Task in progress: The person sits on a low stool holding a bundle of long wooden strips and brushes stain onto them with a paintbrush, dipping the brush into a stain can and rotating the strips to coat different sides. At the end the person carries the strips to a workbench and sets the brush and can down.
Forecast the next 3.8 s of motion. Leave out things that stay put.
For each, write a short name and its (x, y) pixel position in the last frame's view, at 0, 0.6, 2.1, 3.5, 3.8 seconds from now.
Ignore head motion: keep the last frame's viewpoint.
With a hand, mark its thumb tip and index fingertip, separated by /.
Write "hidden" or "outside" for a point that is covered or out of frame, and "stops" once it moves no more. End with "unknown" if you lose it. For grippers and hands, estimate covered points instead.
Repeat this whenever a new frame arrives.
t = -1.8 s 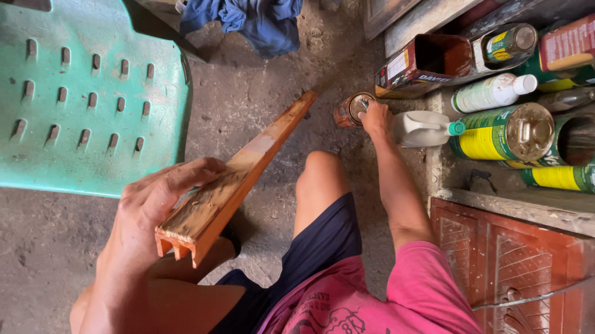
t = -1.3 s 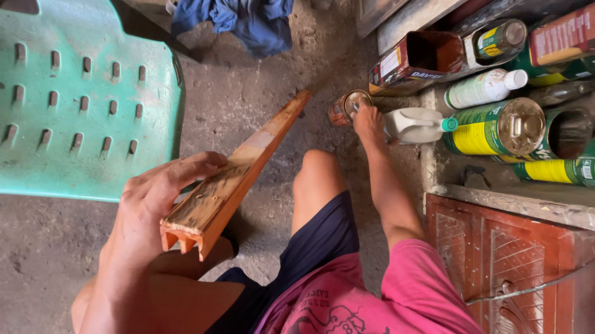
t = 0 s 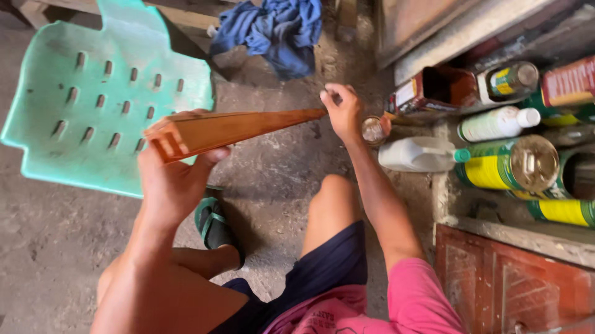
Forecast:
bundle of long wooden strips: (232, 128) (291, 58) hidden hidden hidden
left hand: (228, 149)/(214, 132) (251, 107)/(230, 73) unknown
right hand: (320, 92)/(326, 82) (280, 46)/(290, 45) (317, 300)/(349, 240) unknown

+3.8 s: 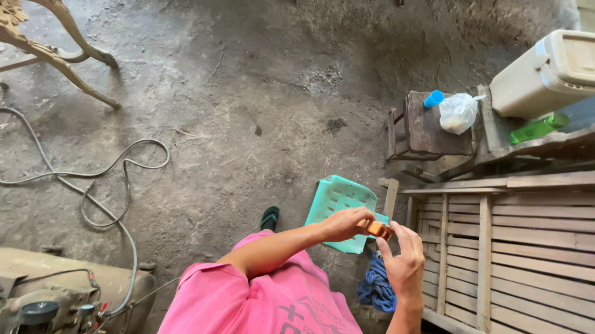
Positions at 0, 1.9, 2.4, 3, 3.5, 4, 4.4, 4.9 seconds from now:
bundle of long wooden strips: (374, 227) hidden hidden outside outside outside outside outside
right hand: (380, 239)/(394, 223) outside outside outside outside outside outside outside

